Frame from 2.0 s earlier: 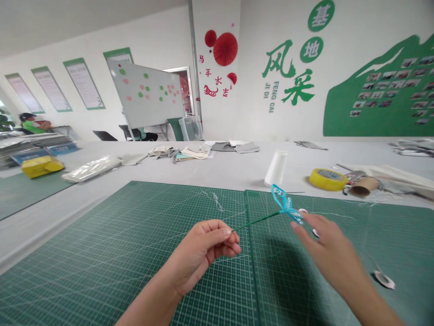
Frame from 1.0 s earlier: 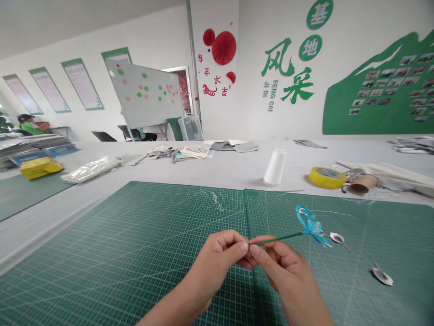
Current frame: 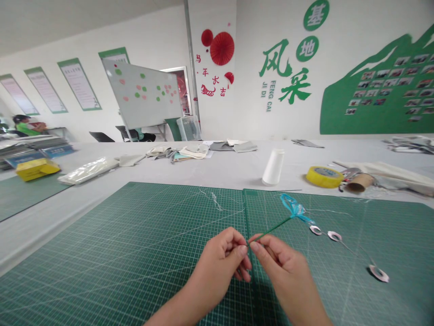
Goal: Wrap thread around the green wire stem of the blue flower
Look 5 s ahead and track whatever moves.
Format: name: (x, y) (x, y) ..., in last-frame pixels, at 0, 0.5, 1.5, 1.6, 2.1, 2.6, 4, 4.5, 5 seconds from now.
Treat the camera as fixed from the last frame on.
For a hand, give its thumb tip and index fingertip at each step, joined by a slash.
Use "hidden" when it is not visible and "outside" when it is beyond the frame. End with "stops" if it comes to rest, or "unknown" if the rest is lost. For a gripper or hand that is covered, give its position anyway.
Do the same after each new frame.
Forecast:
blue flower with green wire stem: (287, 220) (283, 218) (283, 214) (282, 212) (285, 214) (306, 247) (272, 233) (296, 245) (254, 315)
left hand: (248, 246)/(247, 252) (248, 249)/(250, 255) (251, 244)/(249, 253) (251, 244)/(250, 255) (249, 251)/(249, 258) (246, 252)/(246, 259) (228, 237)/(230, 247) (232, 242)/(231, 252) (242, 303)/(246, 312)
right hand: (251, 242)/(245, 247) (250, 243)/(244, 249) (251, 244)/(244, 246) (251, 244)/(245, 249) (253, 245)/(246, 251) (250, 248)/(250, 258) (246, 274)/(242, 283) (247, 259)/(254, 278) (250, 257)/(253, 271)

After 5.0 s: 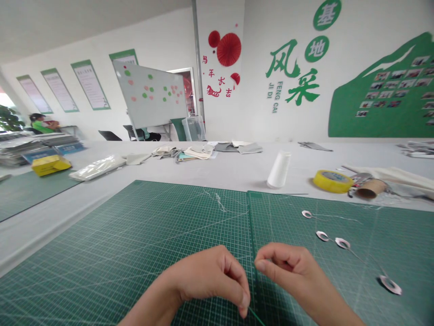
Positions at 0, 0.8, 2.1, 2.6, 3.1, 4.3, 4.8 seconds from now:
blue flower with green wire stem: (258, 318) (270, 287) (261, 312) (274, 299) (286, 247) (261, 314) (250, 286)
left hand: (246, 305)/(250, 314) (237, 271)/(240, 282) (246, 298)/(249, 305) (241, 282)/(245, 294) (238, 245)/(240, 256) (247, 301)/(252, 311) (240, 268)/(242, 278)
right hand: (255, 260)/(257, 274) (265, 262)/(262, 273) (256, 258)/(260, 274) (264, 266)/(263, 280) unknown

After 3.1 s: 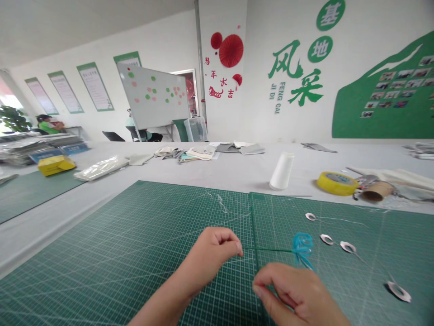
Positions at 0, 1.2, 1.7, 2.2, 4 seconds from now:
blue flower with green wire stem: (290, 251) (265, 318) (253, 290) (299, 244) (301, 259)
left hand: (241, 247)/(243, 259) (250, 305)/(255, 315) (243, 271)/(245, 281) (243, 242)/(242, 253) (242, 251)/(241, 260)

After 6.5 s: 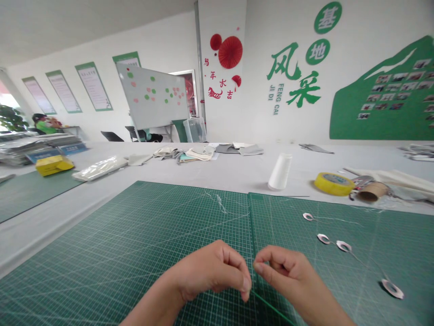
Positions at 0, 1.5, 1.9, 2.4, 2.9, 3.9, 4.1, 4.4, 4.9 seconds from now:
blue flower with green wire stem: (275, 310) (318, 272) (264, 317) (257, 280) (300, 258) (293, 229) (288, 222) (285, 222) (284, 222)
left hand: (245, 288)/(248, 296) (246, 258)/(246, 268) (249, 303)/(253, 310) (243, 276)/(247, 287) (240, 249)/(241, 260) (247, 247)/(249, 250) (245, 241)/(248, 249) (244, 241)/(245, 248) (242, 239)/(244, 246)
right hand: (255, 263)/(258, 279) (249, 264)/(255, 278) (254, 266)/(260, 281) (259, 270)/(261, 287) (251, 277)/(253, 291) (254, 259)/(258, 274) (253, 256)/(256, 269) (277, 237)/(280, 248) (290, 241)/(275, 227)

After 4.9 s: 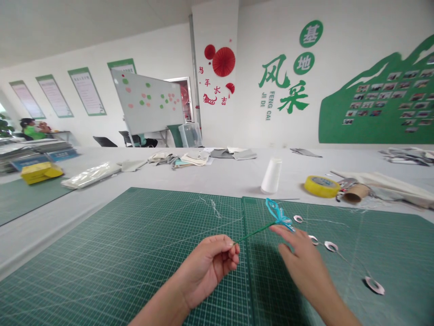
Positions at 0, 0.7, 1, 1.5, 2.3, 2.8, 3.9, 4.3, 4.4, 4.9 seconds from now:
blue flower with green wire stem: (272, 225) (275, 226) (273, 223) (279, 227) (259, 314) (257, 311) (295, 252) (262, 314) (257, 318) (256, 297)
left hand: (234, 243)/(235, 250) (238, 246)/(239, 253) (237, 244)/(238, 253) (238, 246)/(236, 254) (240, 296)/(243, 304) (239, 296)/(244, 311) (236, 251)/(234, 262) (242, 294)/(243, 305) (241, 301)/(244, 312) (237, 287)/(242, 302)
right hand: (280, 244)/(267, 230) (241, 249)/(238, 251) (238, 253)/(239, 267) (245, 253)/(245, 267) (248, 271)/(254, 283) (250, 272)/(256, 289) (244, 265)/(248, 281) (243, 270)/(253, 285) (246, 271)/(256, 285) (248, 276)/(254, 293)

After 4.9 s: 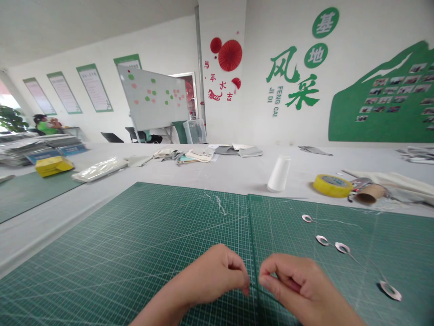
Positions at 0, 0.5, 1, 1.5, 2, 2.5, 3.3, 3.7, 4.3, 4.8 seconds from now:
blue flower with green wire stem: (264, 296) (295, 259) (323, 274) (266, 320) (266, 292) (297, 251) (264, 320) (265, 296) (297, 257) (295, 246)
left hand: (245, 284)/(250, 300) (244, 251)/(242, 266) (248, 257)/(246, 272) (252, 303)/(251, 315) (245, 281)/(247, 297) (243, 246)/(239, 260) (249, 302)/(251, 321) (247, 284)/(249, 301) (248, 256)/(241, 264) (245, 245)/(241, 260)
right hand: (257, 274)/(263, 292) (254, 280)/(261, 300) (253, 267)/(257, 282) (257, 275)/(265, 289) (257, 279)/(262, 296) (251, 271)/(256, 290) (253, 278)/(266, 292) (261, 282)/(265, 300) (259, 277)/(258, 295) (257, 275)/(256, 293)

